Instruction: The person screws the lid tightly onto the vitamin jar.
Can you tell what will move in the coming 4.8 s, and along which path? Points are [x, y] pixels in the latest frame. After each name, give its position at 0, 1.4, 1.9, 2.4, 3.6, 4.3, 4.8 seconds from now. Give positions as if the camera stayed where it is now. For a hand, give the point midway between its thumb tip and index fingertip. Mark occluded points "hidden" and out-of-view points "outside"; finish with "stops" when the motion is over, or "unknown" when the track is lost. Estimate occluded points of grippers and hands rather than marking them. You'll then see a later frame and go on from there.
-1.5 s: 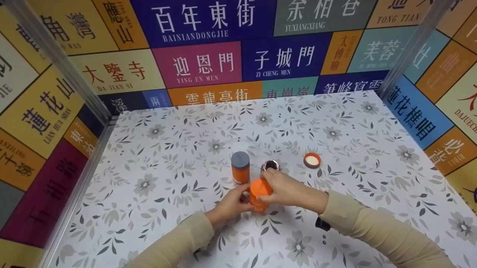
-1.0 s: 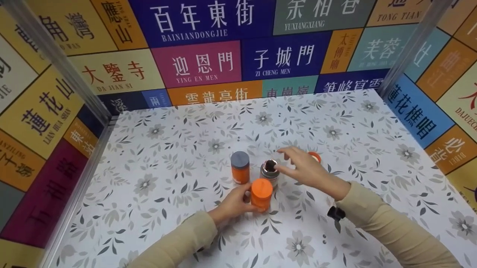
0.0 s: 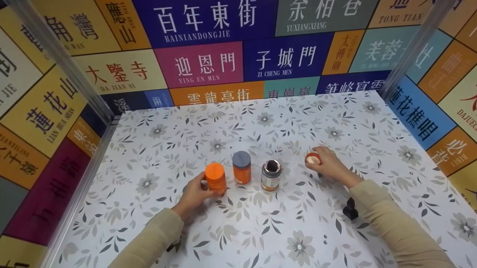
gray lid with orange inside: [313, 160] [314, 160] [313, 160] [313, 159] [296, 169] [290, 172] [287, 170]
left hand: [224, 180] [234, 191] [266, 181] [273, 174] [276, 182] stops
right hand: [314, 153] [320, 158] [318, 158] [317, 159] [300, 167] [293, 171] [290, 167]

